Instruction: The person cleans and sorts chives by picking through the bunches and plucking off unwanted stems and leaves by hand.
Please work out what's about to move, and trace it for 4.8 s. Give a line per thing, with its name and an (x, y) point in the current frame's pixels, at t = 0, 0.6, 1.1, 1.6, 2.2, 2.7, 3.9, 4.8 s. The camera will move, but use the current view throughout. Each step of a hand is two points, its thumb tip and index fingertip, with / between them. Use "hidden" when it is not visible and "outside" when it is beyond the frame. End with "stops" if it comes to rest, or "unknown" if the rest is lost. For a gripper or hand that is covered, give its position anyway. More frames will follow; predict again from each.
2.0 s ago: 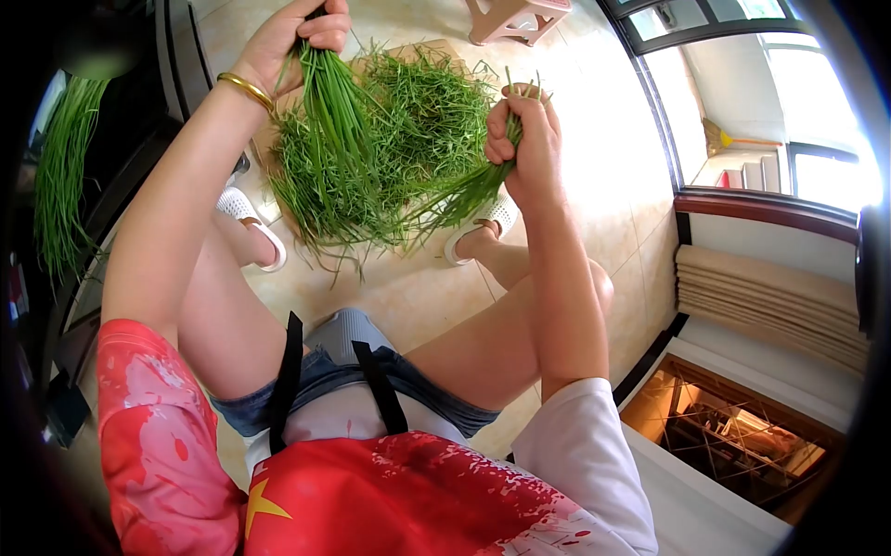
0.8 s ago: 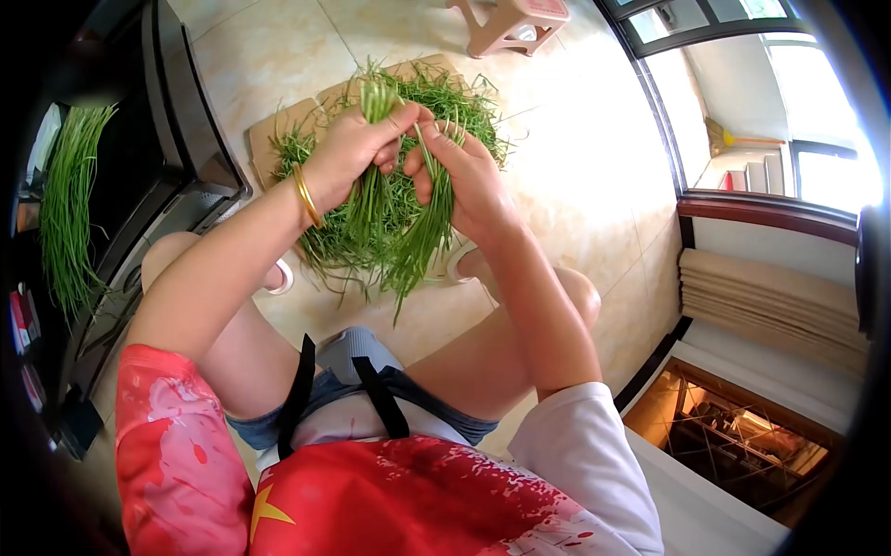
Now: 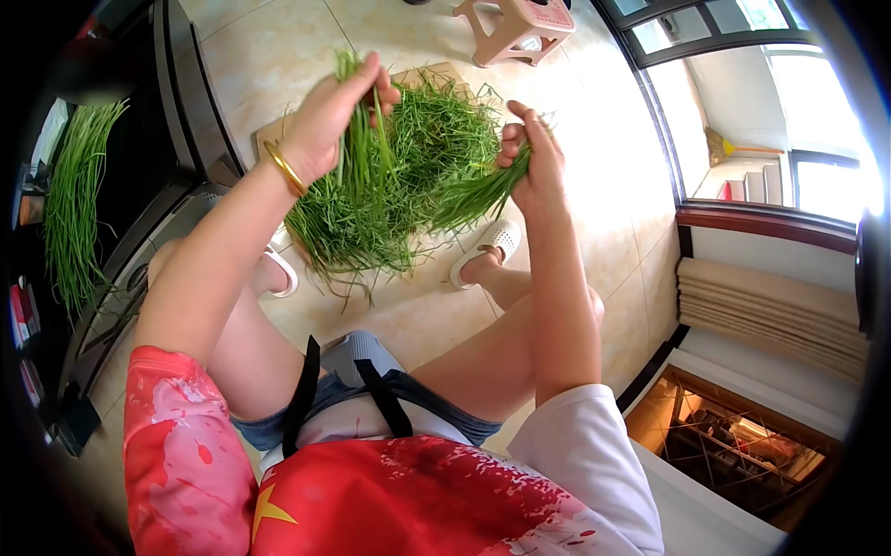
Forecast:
bunch of trimmed green chives: (362, 142) (402, 210) (397, 217) (390, 208) (396, 203) (389, 199) (387, 180) (393, 174)
bunch of untrimmed green chives: (501, 181) (457, 144) (441, 152) (483, 152) (446, 195) (447, 191) (445, 196) (454, 200)
left hand: (375, 57)/(384, 83) (470, 179)/(444, 192) (458, 190)/(439, 194) (452, 179)/(448, 169) (454, 152)/(446, 159) (443, 148)/(434, 163) (428, 135)/(422, 153) (417, 164)/(413, 150)
right hand: (531, 113)/(510, 106) (493, 109)/(464, 105) (439, 136)/(428, 126) (527, 116)/(509, 114) (450, 141)/(441, 148) (450, 140)/(441, 145) (431, 151)/(431, 156) (432, 168)/(433, 170)

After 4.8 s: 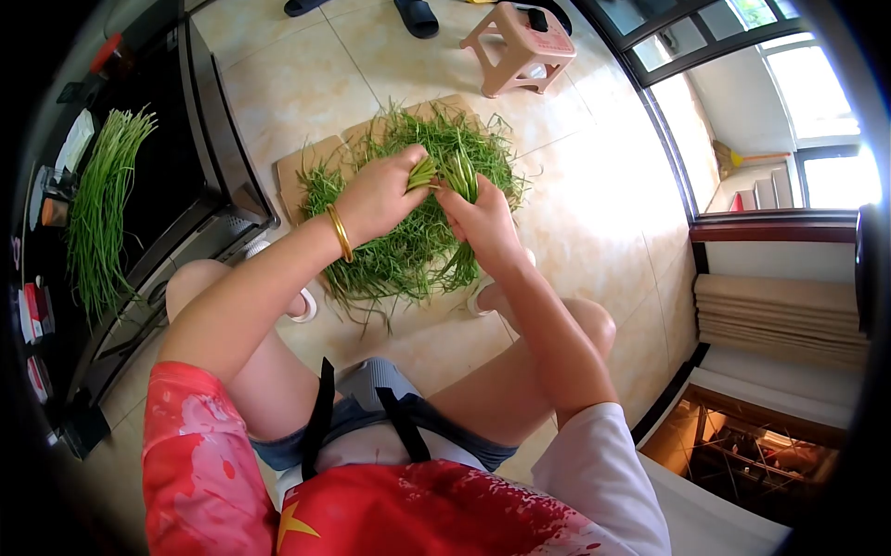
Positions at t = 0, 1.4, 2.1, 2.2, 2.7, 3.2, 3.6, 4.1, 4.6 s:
bunch of trimmed green chives: (406, 197) (405, 207) (387, 205) (388, 215) (396, 214) (391, 210) (386, 220) (393, 220) (365, 208)
bunch of untrimmed green chives: (464, 220) (455, 218) (491, 220) (489, 220) (465, 230) (470, 238) (479, 240) (461, 232) (486, 220)
left hand: (428, 187)/(424, 174) (419, 205)/(419, 191) (422, 180)/(407, 194) (435, 175)/(431, 190) (441, 174)/(436, 183) (429, 170)/(424, 173) (434, 178)/(428, 187) (433, 168)/(443, 179) (383, 128)/(395, 146)
right hand: (442, 190)/(443, 192) (433, 204)/(444, 203) (476, 177)/(477, 178) (471, 180)/(473, 179) (450, 185)/(452, 191) (455, 190)/(452, 196) (470, 190)/(467, 196) (449, 185)/(438, 184) (500, 165)/(489, 166)

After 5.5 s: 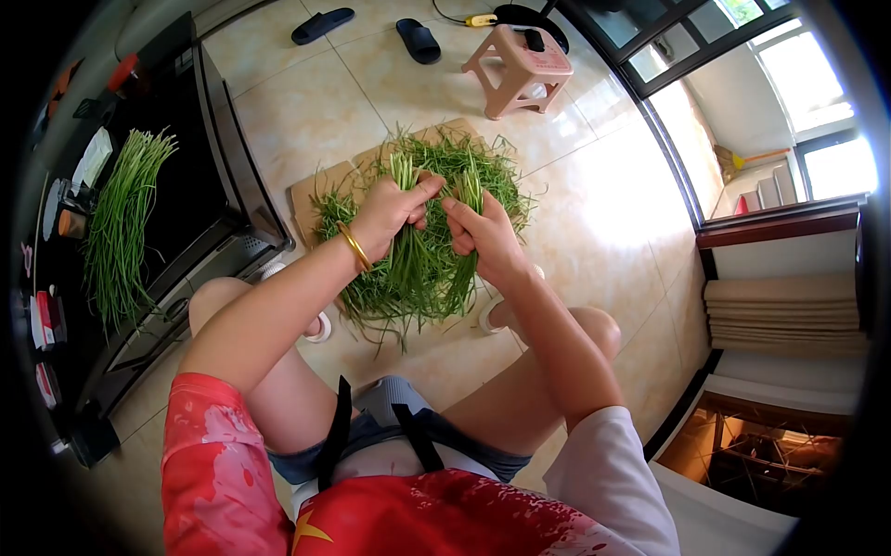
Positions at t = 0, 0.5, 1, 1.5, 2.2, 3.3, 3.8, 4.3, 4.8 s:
bunch of trimmed green chives: (405, 234) (396, 222) (394, 230) (387, 213) (388, 216) (403, 237) (394, 222) (395, 223) (373, 194)
bunch of untrimmed green chives: (466, 239) (475, 245) (474, 239) (487, 244) (465, 240) (477, 252) (471, 245) (480, 248) (483, 246)
left hand: (442, 178)/(437, 191) (407, 149)/(413, 170) (414, 158)/(419, 175) (395, 138)/(407, 160) (418, 152)/(420, 169) (449, 182)/(437, 201) (445, 188)/(435, 200) (443, 188)/(439, 184) (362, 108)/(379, 112)
right hand: (451, 199)/(452, 200) (457, 200)/(458, 202) (474, 189)/(466, 193) (496, 184)/(485, 189) (438, 199)/(442, 200) (473, 209)/(461, 180) (457, 202)/(450, 204) (476, 199)/(463, 204) (481, 196)/(474, 200)

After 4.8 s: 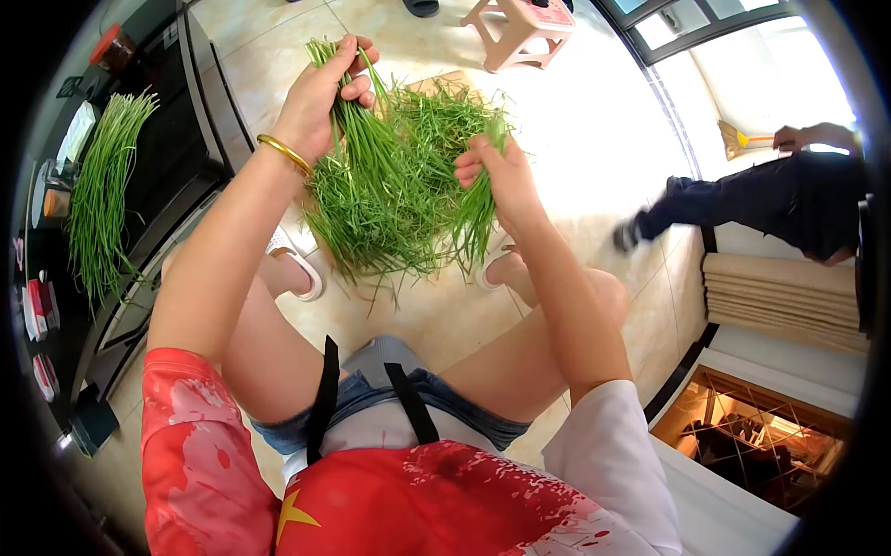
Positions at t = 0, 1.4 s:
bunch of trimmed green chives: (362, 132) (392, 158)
left hand: (351, 41)/(370, 46) (442, 126)/(433, 133)
right hand: (481, 138)/(473, 143) (452, 147)/(440, 147)

